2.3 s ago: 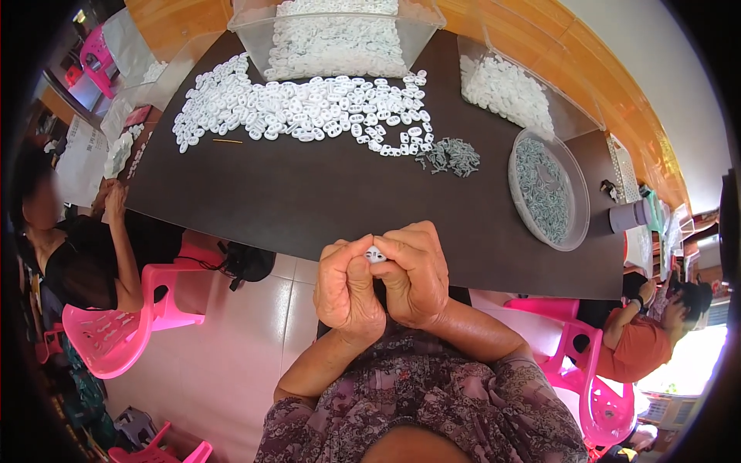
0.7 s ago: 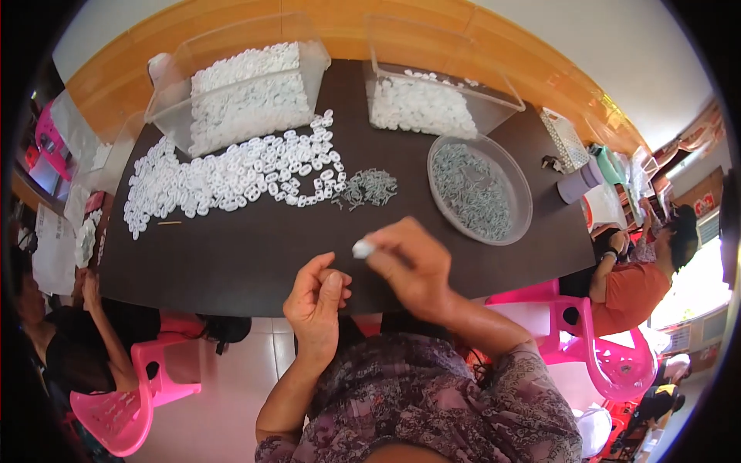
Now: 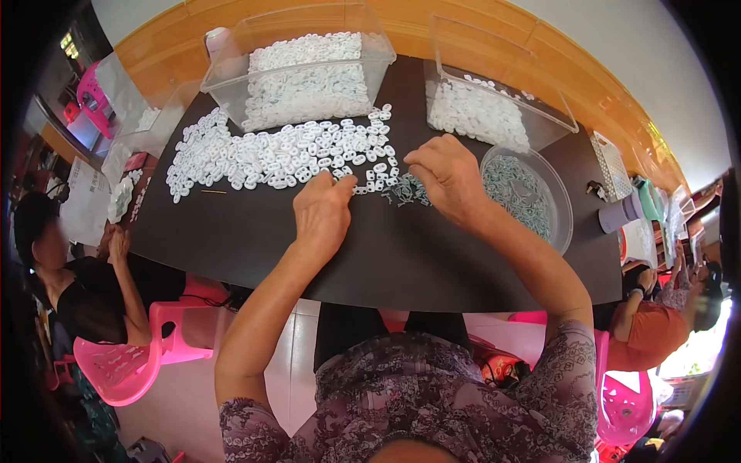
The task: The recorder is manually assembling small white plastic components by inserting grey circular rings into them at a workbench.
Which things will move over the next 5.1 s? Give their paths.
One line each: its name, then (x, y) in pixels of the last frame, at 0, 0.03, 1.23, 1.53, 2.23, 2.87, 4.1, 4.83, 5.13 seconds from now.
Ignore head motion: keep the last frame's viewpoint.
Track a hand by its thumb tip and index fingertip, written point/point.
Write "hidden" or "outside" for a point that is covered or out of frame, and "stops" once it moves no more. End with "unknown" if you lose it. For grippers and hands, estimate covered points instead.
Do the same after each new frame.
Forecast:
white oval plastic shell: hidden hidden (342, 234) (343, 235) (358, 235) hidden (359, 238) (353, 250) (355, 256)
small grey insert: hidden hidden hidden hidden (376, 224) (378, 223) (370, 230) (363, 247) (361, 255)
left hand: (341, 194)/(348, 184) (341, 194)/(348, 185) (335, 225)/(338, 229) (336, 229)/(341, 227) (355, 228)/(361, 220) (375, 227)/(376, 231) (358, 240)/(360, 229) (352, 249)/(354, 246) (350, 253)/(355, 250)
right hand: (416, 166)/(413, 159) (416, 167)/(412, 160) (397, 201)/(392, 197) (415, 204)/(416, 202) (385, 224)/(387, 225) (383, 227)/(385, 228) (378, 231)/(377, 229) (372, 245)/(370, 243) (372, 255)/(368, 253)

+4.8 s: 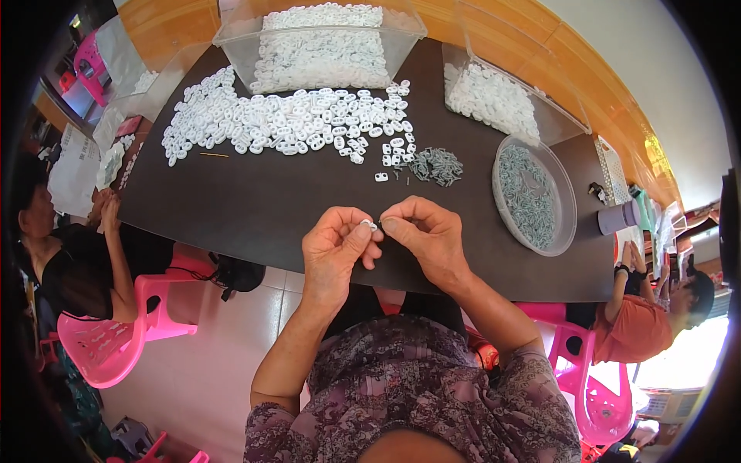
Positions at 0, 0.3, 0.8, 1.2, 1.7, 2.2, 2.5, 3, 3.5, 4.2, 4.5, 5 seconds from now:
white oval plastic shell: (369, 226) (372, 232) (381, 241) (378, 245) (376, 245) (369, 240) (365, 237) (361, 234) (343, 218) (342, 218) (344, 221) (358, 233)
small grey insert: (380, 223) (379, 232) (386, 240) (384, 243) (379, 241) (374, 239) (371, 238) (364, 233) (349, 214) (347, 215) (349, 217) (363, 228)
white oval plastic shell: hidden hidden hidden hidden hidden hidden hidden hidden hidden (352, 172) (370, 203) (367, 217)
left hand: (369, 224)/(370, 221) (367, 229)/(372, 226) (377, 242)/(380, 237) (378, 245)/(379, 241) (377, 247)/(376, 243) (367, 240)/(371, 239) (362, 235)/(367, 232) (359, 231)/(365, 229) (339, 216)/(344, 212) (338, 217)/(342, 212) (339, 222)/(343, 209) (356, 236)/(358, 223)
right hand: (389, 222)/(387, 219) (390, 233)/(386, 230) (396, 242)/(392, 239) (395, 244)/(392, 243) (389, 246)/(387, 244) (379, 239)/(379, 241) (379, 236)/(377, 236) (376, 234)/(372, 228) (361, 142)/(360, 136) (354, 168)/(354, 162) (373, 200)/(369, 193) (375, 211)/(367, 206)

